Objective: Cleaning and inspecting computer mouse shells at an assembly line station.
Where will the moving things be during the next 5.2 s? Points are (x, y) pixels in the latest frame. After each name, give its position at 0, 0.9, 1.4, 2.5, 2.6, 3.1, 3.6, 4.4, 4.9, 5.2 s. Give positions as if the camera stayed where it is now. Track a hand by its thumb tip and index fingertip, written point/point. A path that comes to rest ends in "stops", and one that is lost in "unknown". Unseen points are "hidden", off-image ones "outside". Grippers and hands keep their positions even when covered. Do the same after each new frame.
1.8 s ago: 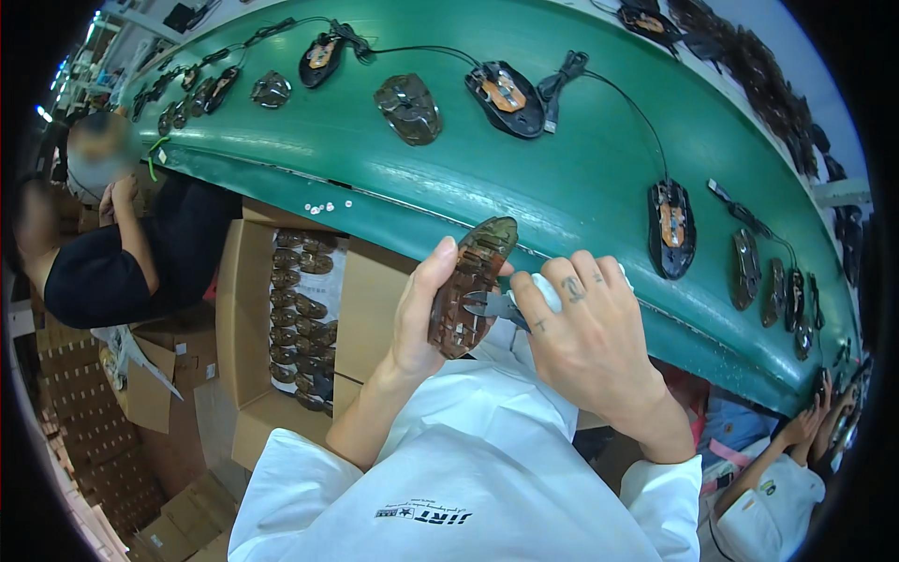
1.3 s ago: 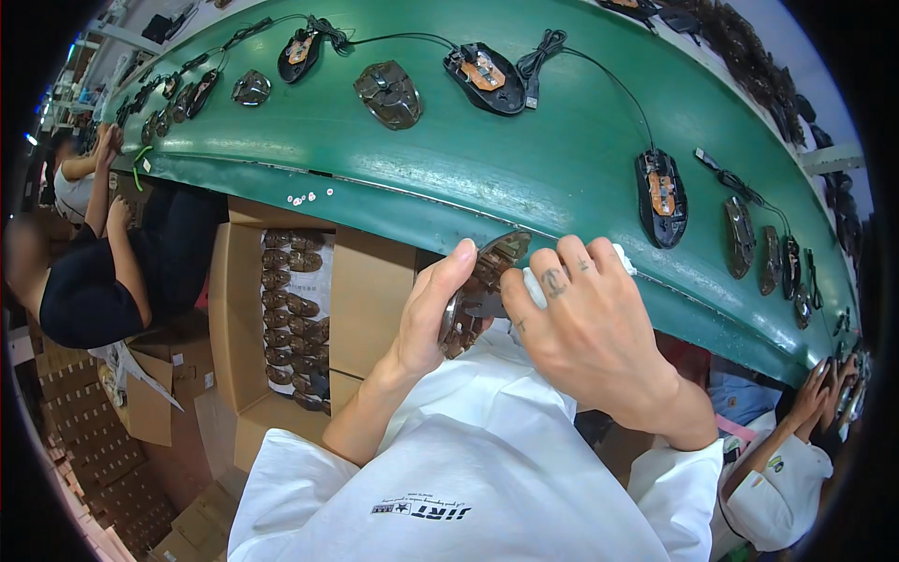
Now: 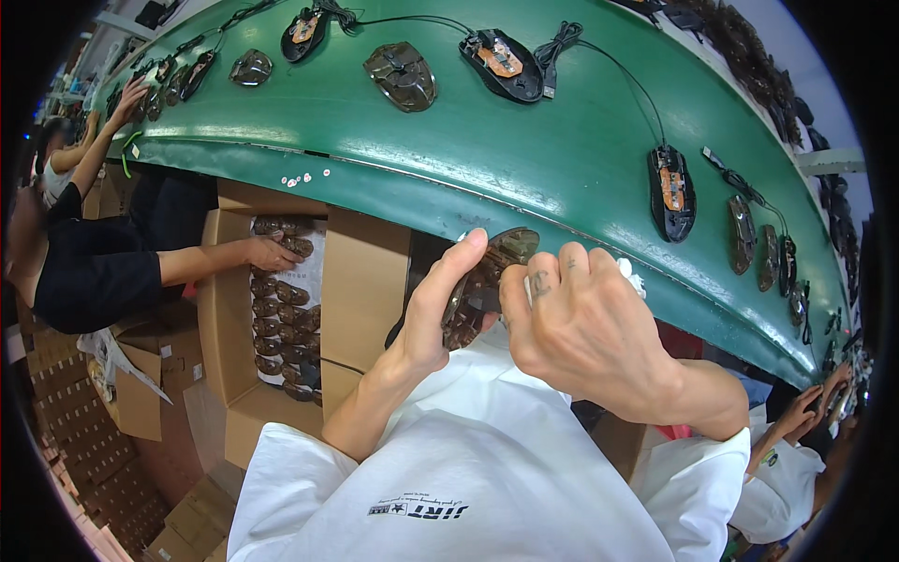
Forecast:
translucent brown mouse shell: (482, 285) (180, 156) (170, 148) (156, 149) stops
translucent brown mouse shell: hidden hidden hidden (291, 308) (290, 307) (233, 245) (450, 181) (413, 160) (421, 227) (405, 222)
dark-handled cutting pliers: (492, 299) (591, 193) (591, 196) (644, 191) (676, 194) (685, 214) (636, 201) (617, 192) (456, 221) (435, 216)
white cloth: (628, 275) (604, 203) (604, 205) (644, 248) (647, 251) (652, 228) (622, 208) (622, 204) (505, 206) (481, 203)
left hand: (465, 231)/(508, 258) (184, 141)/(184, 173) (166, 138)/(159, 158) (317, 315)/(310, 308) (314, 317)/(308, 311) (234, 261)/(231, 257) (428, 188)/(423, 174) (379, 151)/(453, 117) (364, 180)/(459, 186) (349, 178)/(442, 180)
right hand: (545, 289)/(550, 283) (591, 202)/(596, 179) (590, 206)/(597, 182) (628, 189)/(637, 176) (655, 186)/(658, 176) (686, 210)/(667, 184) (608, 198)/(630, 179) (589, 191)/(609, 166) (495, 232)/(483, 185) (459, 239)/(463, 181)

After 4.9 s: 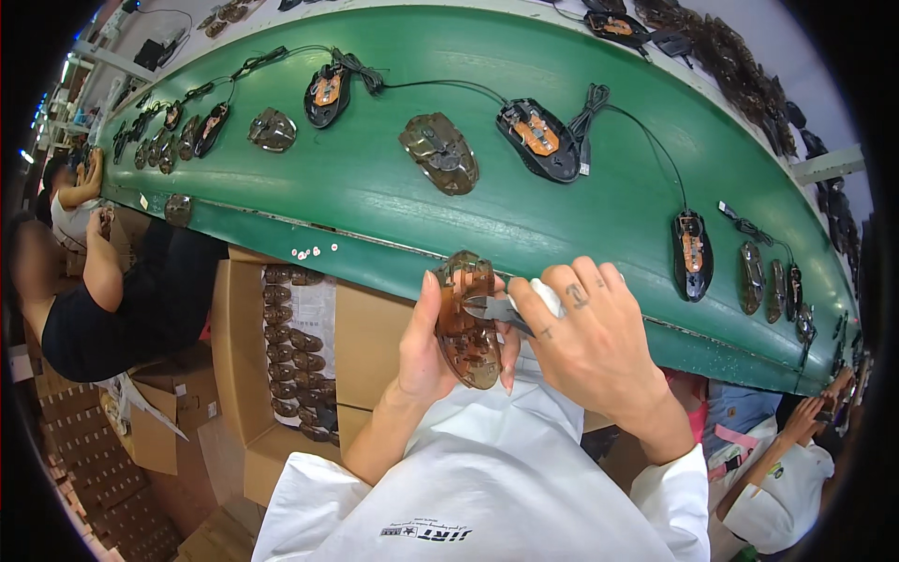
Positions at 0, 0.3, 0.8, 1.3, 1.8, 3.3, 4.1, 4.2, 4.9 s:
translucent brown mouse shell: (468, 319) (454, 317) (434, 313) (462, 344) (429, 290) (449, 307) (449, 356) (445, 358) (420, 310)
dark-handled cutting pliers: (500, 311) (480, 307) (578, 252) (538, 285) (531, 274) (456, 320) (501, 292) (468, 310) (444, 296)
white cloth: (545, 295) (524, 294) (607, 246) (558, 289) (538, 293) (497, 300) (507, 294) (488, 302) (488, 285)
left hand: (409, 273)/(502, 276) (396, 274)/(487, 273) (387, 265)/(467, 271) (430, 277)/(505, 304) (409, 289)/(436, 224) (418, 271)/(477, 284) (396, 266)/(456, 261) (419, 279)/(480, 287) (356, 271)/(438, 249)
right hand: (535, 317)/(526, 278) (502, 326)/(508, 275) (613, 267)/(596, 232) (527, 299)/(530, 266) (502, 309)/(511, 280) (510, 302)/(512, 298) (490, 326)/(481, 295) (489, 319)/(475, 289) (483, 295)/(474, 271)

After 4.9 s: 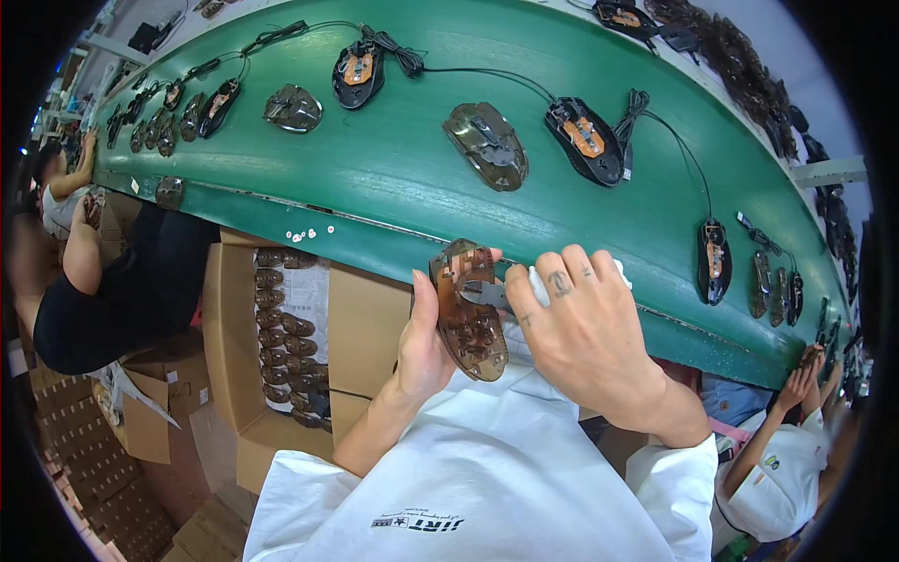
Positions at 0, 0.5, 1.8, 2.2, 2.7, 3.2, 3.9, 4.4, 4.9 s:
translucent brown mouse shell: (469, 309) (469, 308) (462, 323) (460, 278) (440, 285) (437, 288) (438, 273) (431, 270) (430, 278)
dark-handled cutting pliers: (494, 295) (483, 301) (531, 252) (547, 259) (465, 309) (462, 309) (458, 294) (465, 298) (449, 297)
white cloth: (539, 285) (529, 297) (550, 261) (552, 277) (512, 292) (509, 290) (500, 281) (503, 278) (490, 278)
left hand: (404, 267)/(485, 245) (404, 280)/(482, 250) (411, 250)/(493, 258) (415, 270)/(462, 229) (398, 247)/(484, 257) (397, 247)/(480, 266) (400, 236)/(469, 250) (399, 230)/(463, 249) (400, 239)/(460, 247)
right hand: (533, 294)/(527, 270) (534, 301)/(524, 271) (517, 283)/(517, 262) (514, 294)/(525, 268) (505, 300)/(497, 277) (506, 298)/(500, 276) (502, 295)/(488, 271) (498, 306)/(477, 278) (490, 286)/(476, 266)

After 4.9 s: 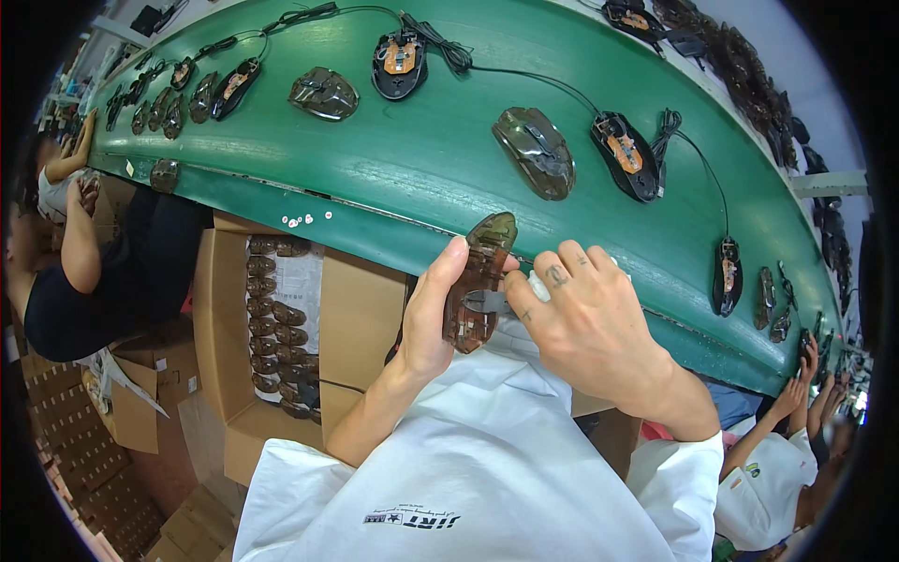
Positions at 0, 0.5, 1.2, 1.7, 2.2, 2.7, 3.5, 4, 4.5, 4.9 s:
translucent brown mouse shell: (478, 282) (477, 282) (460, 272) (452, 261) (459, 271) (457, 269) (454, 265) (444, 260) (436, 258) (433, 256)
dark-handled cutting pliers: (496, 302) (494, 303) (475, 295) (489, 291) (475, 292) (474, 288) (460, 278) (471, 286) (458, 277) (450, 276)
white cloth: (538, 285) (538, 286) (512, 283) (505, 288) (515, 277) (510, 271) (583, 231) (538, 245) (495, 260) (488, 259)
left hand: (449, 241)/(507, 252) (446, 242)/(504, 253) (429, 233)/(484, 245) (422, 217)/(487, 243) (426, 221)/(489, 241) (427, 222)/(484, 244) (424, 223)/(481, 239) (413, 220)/(473, 233) (403, 221)/(462, 234) (401, 217)/(460, 225)
right hand: (537, 293)/(524, 273) (534, 297)/(523, 275) (526, 289)/(521, 271) (501, 315)/(496, 288) (516, 278)/(512, 260) (515, 284)/(511, 265) (510, 267)/(508, 259) (505, 307)/(501, 290) (497, 277)/(491, 259) (496, 280)/(492, 264)

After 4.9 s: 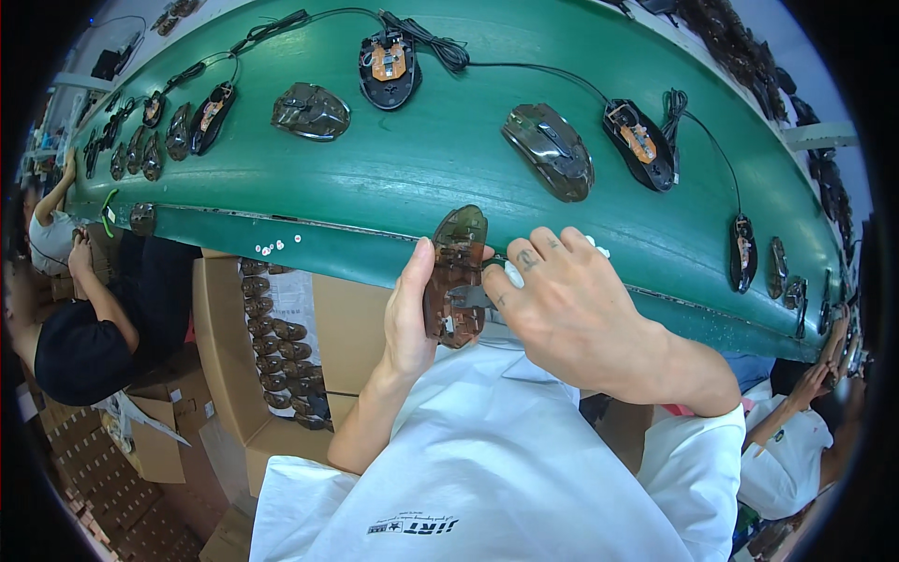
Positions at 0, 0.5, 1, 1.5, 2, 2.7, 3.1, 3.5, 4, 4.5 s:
translucent brown mouse shell: (457, 277) (450, 275) (445, 274) (443, 273) (429, 274) (208, 233) (163, 222) (179, 217) (163, 215) (149, 206)
dark-handled cutting pliers: (478, 296) (475, 295) (466, 295) (535, 266) (538, 248) (528, 242) (530, 237) (528, 229) (548, 232) (560, 240)
white cloth: (514, 274) (512, 274) (505, 274) (563, 270) (554, 243) (545, 237) (550, 234) (548, 227) (564, 239) (574, 243)
left hand: (419, 241)/(479, 240) (408, 243)/(475, 248) (404, 242)/(469, 245) (400, 239)/(472, 247) (389, 235)/(469, 246) (235, 215)/(209, 230) (175, 205)/(165, 235) (161, 196)/(151, 237) (169, 197)/(145, 211) (155, 188)/(142, 200)
right hand: (525, 295)/(519, 279) (518, 295)/(509, 281) (511, 291)/(496, 274) (545, 292)/(527, 262) (582, 261)/(561, 222) (564, 254)/(549, 223) (560, 254)/(548, 221) (558, 248)/(549, 216) (558, 256)/(552, 216) (565, 262)/(562, 221)

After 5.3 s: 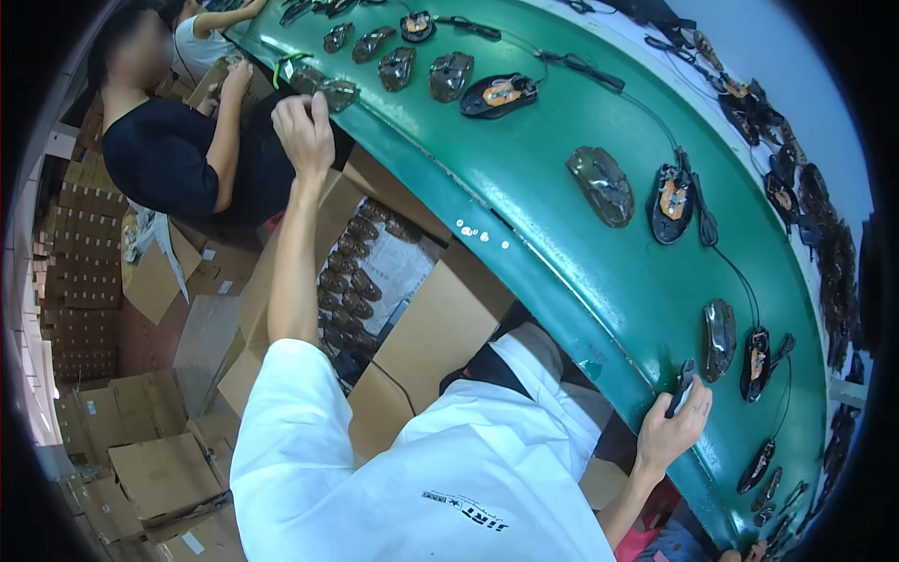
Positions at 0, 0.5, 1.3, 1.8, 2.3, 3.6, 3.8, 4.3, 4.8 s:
translucent brown mouse shell: hidden hidden hidden (412, 231) (492, 250) stops
dark-handled cutting pliers: (681, 386) (690, 392) (720, 472) (722, 437) (704, 415) (690, 408) (693, 403) (691, 406) (686, 400)
white cloth: (688, 393) (692, 416) (697, 455) (702, 425) (674, 410) (658, 402) (650, 399) (659, 397) (652, 391)
left hand: (324, 99)/(313, 101) (376, 297)/(375, 281) (347, 272)/(349, 278) (406, 272)/(404, 260) (503, 253)/(504, 231) (603, 417)/(611, 412) (600, 395)/(618, 384) (612, 403)/(627, 396) (609, 387)/(613, 381)
right hand: (672, 401)/(691, 374) (680, 403)/(701, 376) (723, 461)/(720, 441) (740, 432)/(733, 403) (714, 403)/(699, 375) (694, 394)/(699, 377) (680, 395)/(680, 378) (684, 391)/(683, 374) (676, 391)/(677, 376)

